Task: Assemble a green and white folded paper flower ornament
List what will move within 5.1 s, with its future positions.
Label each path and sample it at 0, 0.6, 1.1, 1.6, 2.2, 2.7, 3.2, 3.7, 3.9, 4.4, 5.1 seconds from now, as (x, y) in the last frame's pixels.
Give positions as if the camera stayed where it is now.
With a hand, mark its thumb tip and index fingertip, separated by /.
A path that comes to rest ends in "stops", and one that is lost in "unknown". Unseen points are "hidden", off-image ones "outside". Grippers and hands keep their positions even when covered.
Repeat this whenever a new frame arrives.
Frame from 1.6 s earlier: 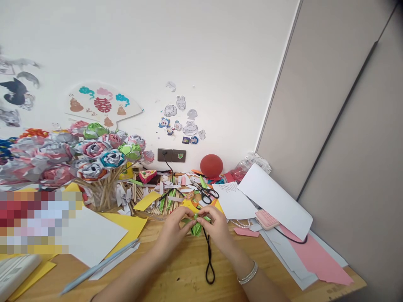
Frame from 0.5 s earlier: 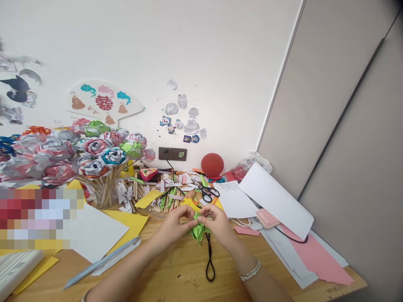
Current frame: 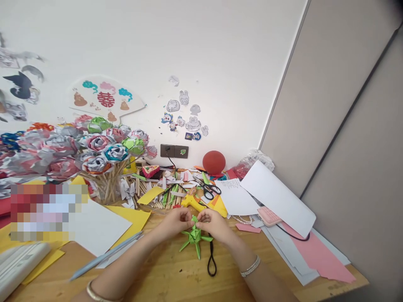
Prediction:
left hand: (196, 223)/(188, 225) (191, 223)/(190, 225) (194, 222)/(192, 224) (192, 224)/(194, 223) (196, 218)/(195, 218) (198, 218)/(190, 221) (196, 215)/(188, 218) stops
right hand: (196, 226)/(198, 220) (200, 223)/(197, 223) (199, 222)/(196, 222) (198, 222)/(196, 219) (197, 224)/(196, 222) (196, 224)/(196, 223) (195, 223)/(193, 225) (196, 224)/(190, 224) (195, 224)/(190, 225) (200, 225)/(189, 222) (204, 226)/(187, 226)

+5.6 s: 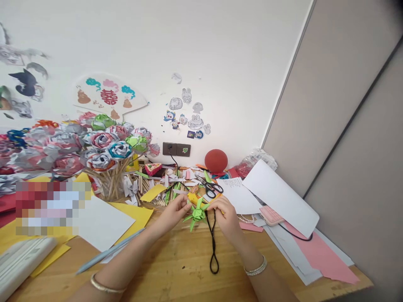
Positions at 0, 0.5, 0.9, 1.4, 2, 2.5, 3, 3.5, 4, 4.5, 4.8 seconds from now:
green folded paper flower: (198, 213) (204, 208) (201, 212) (200, 217) (199, 217) (199, 213) (201, 222) (199, 234) stops
left hand: (194, 204)/(190, 207) (197, 209)/(195, 207) (199, 211)/(197, 208) (199, 209)/(198, 211) (198, 212)/(199, 211) (196, 209)/(196, 208) (201, 214)/(197, 214) (202, 225)/(196, 222) (197, 224)/(192, 223) (197, 222)/(194, 224) (198, 224)/(195, 224)
right hand: (217, 208)/(207, 212) (211, 202)/(212, 195) (209, 205)/(213, 203) (209, 211)/(208, 203) (204, 211)/(201, 209) (204, 211)/(199, 204) (205, 211)/(204, 212) (201, 223)/(201, 221) (203, 221)/(202, 224) (202, 221)/(198, 219) (202, 222)/(199, 221)

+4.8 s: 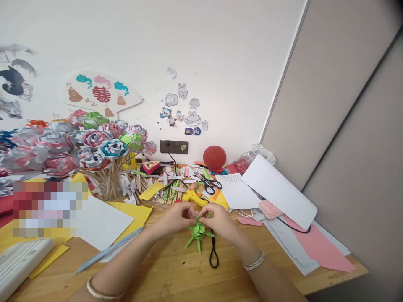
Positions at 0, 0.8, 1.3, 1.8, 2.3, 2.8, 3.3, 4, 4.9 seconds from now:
left hand: (197, 220)/(194, 220) (198, 210)/(191, 214) (199, 212)/(193, 215) (200, 214)/(193, 216) (200, 214)/(192, 216) (197, 216)/(192, 216) (197, 215)/(191, 216) (195, 214)/(189, 214) (191, 210)/(188, 211)
right hand: (201, 219)/(198, 218) (198, 218)/(196, 223) (198, 222)/(195, 217) (199, 220)/(194, 224) (200, 221)/(192, 219) (198, 222)/(192, 223) (197, 221)/(190, 224) (197, 222)/(191, 223) (194, 226)/(189, 223)

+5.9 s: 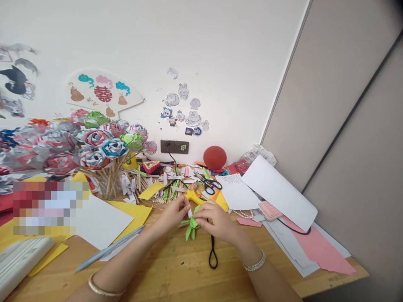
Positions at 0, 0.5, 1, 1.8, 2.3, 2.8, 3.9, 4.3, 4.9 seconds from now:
green folded paper flower: (193, 223) (201, 216) (200, 218) (200, 212) (197, 222) (197, 234) (194, 232) (195, 233) (194, 230)
left hand: (192, 205)/(188, 209) (196, 205)/(194, 207) (199, 209)/(198, 206) (196, 209)/(199, 214) (198, 209)/(197, 211) (200, 222)/(193, 219) (197, 216)/(197, 215) (199, 216)/(194, 216) (198, 213)/(192, 213)
right hand: (197, 219)/(192, 221) (205, 205)/(203, 203) (203, 208)/(201, 206) (204, 209)/(201, 210) (202, 210)/(204, 210) (197, 219)/(202, 218) (198, 222)/(200, 220) (197, 223)/(195, 221) (200, 220)/(192, 219)

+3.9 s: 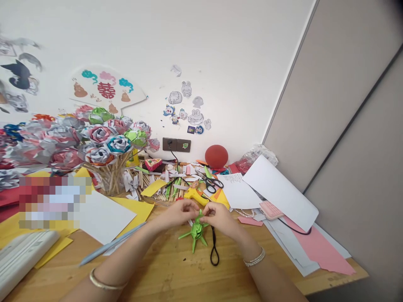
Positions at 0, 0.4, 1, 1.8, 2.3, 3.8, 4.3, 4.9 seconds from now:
green folded paper flower: (196, 230) (197, 231) (196, 227) (196, 226) (196, 226) (197, 211) (203, 214) (205, 212)
left hand: (200, 214)/(199, 213) (201, 214)/(196, 214) (200, 210)/(194, 211) (198, 209)/(194, 210) (199, 210)/(195, 210) (194, 197)/(189, 199) (202, 204)/(197, 203) (205, 206)/(203, 207)
right hand: (200, 220)/(202, 218) (199, 221)/(197, 218) (202, 218)/(195, 216) (204, 218)/(195, 214) (204, 219)/(196, 215) (210, 200)/(207, 199) (204, 204)/(205, 201) (207, 202)/(207, 198)

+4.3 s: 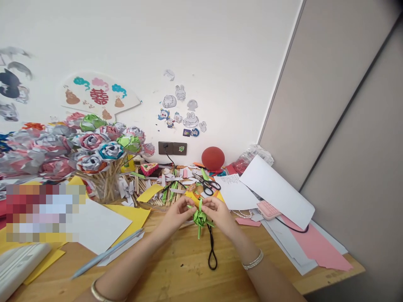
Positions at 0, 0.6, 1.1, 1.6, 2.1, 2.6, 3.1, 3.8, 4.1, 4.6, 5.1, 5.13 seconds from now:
green folded paper flower: (200, 217) (202, 216) (202, 216) (201, 218) (201, 216) (200, 215) (198, 217) (197, 225) (196, 227) stops
left hand: (199, 207)/(194, 206) (201, 209)/(200, 211) (200, 209)/(200, 220) (202, 213)/(205, 218) (202, 210)/(203, 217) (200, 209)/(200, 215) (197, 210)/(197, 208) (197, 213)/(193, 216) (198, 216)/(191, 218) (196, 219)/(192, 219) (192, 220)/(193, 221) (192, 220)/(193, 221)
right hand: (201, 208)/(202, 204) (203, 205)/(203, 201) (203, 206)/(203, 202) (202, 207)/(203, 203) (203, 206)/(203, 202) (203, 206)/(204, 203) (202, 210)/(201, 207) (197, 213)/(201, 211) (197, 216)/(201, 215) (198, 216)/(200, 216) (197, 219)/(197, 218) (197, 219)/(197, 219)

